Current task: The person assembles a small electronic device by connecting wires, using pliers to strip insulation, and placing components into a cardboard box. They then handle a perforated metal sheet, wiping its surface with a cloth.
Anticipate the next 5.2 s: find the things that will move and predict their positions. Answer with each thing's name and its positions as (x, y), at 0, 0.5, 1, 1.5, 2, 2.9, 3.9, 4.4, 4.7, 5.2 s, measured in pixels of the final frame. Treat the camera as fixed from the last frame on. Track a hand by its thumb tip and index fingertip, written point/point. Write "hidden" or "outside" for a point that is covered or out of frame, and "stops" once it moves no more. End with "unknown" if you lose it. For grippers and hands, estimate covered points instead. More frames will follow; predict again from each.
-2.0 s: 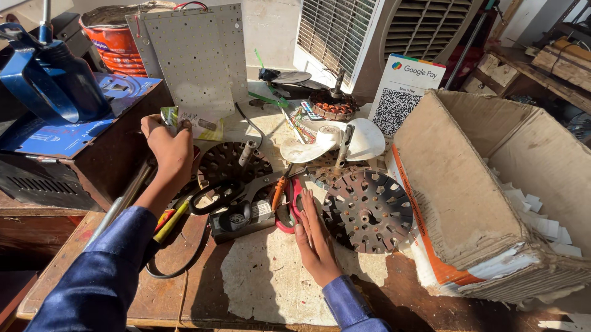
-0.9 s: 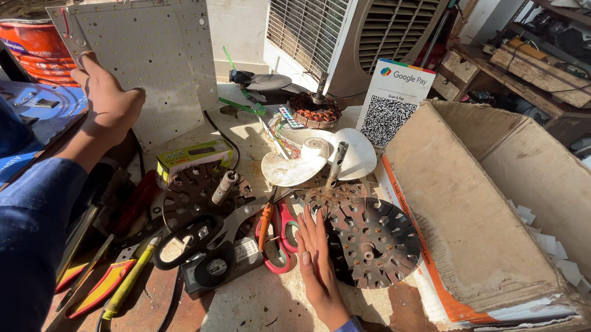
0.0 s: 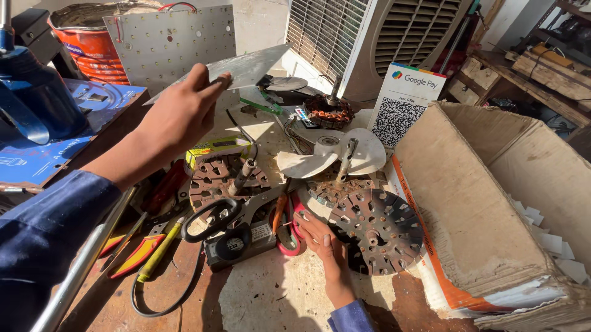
metal-backed LED panel: (226, 74) (288, 220) (291, 223) (312, 212) (312, 208) (451, 326) (312, 214) (302, 216) (294, 217) (296, 222)
orange-handled toothbrush: (280, 208) (280, 208) (280, 208) (280, 208) (280, 208) (280, 208) (241, 193) (171, 166) (300, 220) (294, 229)
left hand: (214, 100)/(231, 75) (254, 280)/(301, 274) (229, 286)/(275, 271) (115, 247)/(99, 228) (195, 231)/(184, 214) (167, 222)/(166, 209) (240, 199)/(239, 186) (150, 211)/(140, 169) (275, 263)/(276, 238) (274, 255)/(281, 223)
right hand: (329, 235)/(310, 213) (387, 248)/(351, 231) (365, 257)/(362, 245) (378, 264)/(366, 254) (373, 261)/(375, 263) (386, 265)/(385, 277) (376, 269)/(378, 270) (372, 265)/(371, 256) (370, 260)/(365, 252) (383, 261)/(368, 236)

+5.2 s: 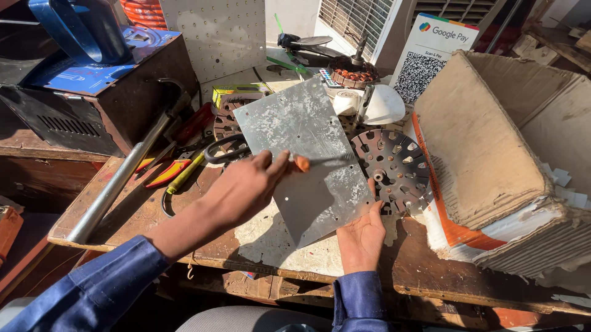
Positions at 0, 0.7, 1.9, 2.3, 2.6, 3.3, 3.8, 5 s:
metal-backed LED panel: (303, 159) (302, 160) (303, 160) (301, 162) (301, 162) (291, 161) stops
orange-handled toothbrush: (300, 164) (277, 144) (253, 155) (260, 174) (248, 173) (252, 164) (235, 148) (240, 188)
left hand: (277, 175)/(286, 149) (254, 176)/(257, 137) (239, 188)/(234, 153) (230, 208)/(244, 175) (216, 204)/(230, 171) (237, 191)/(233, 157) (217, 177)/(217, 143) (214, 205)/(228, 180)
right hand: (383, 199)/(370, 178) (377, 198)/(369, 178) (357, 202)/(370, 186) (355, 204)/(368, 188) (362, 200)/(369, 186) (320, 200)/(357, 180) (274, 213)/(303, 174) (265, 231)/(337, 174)

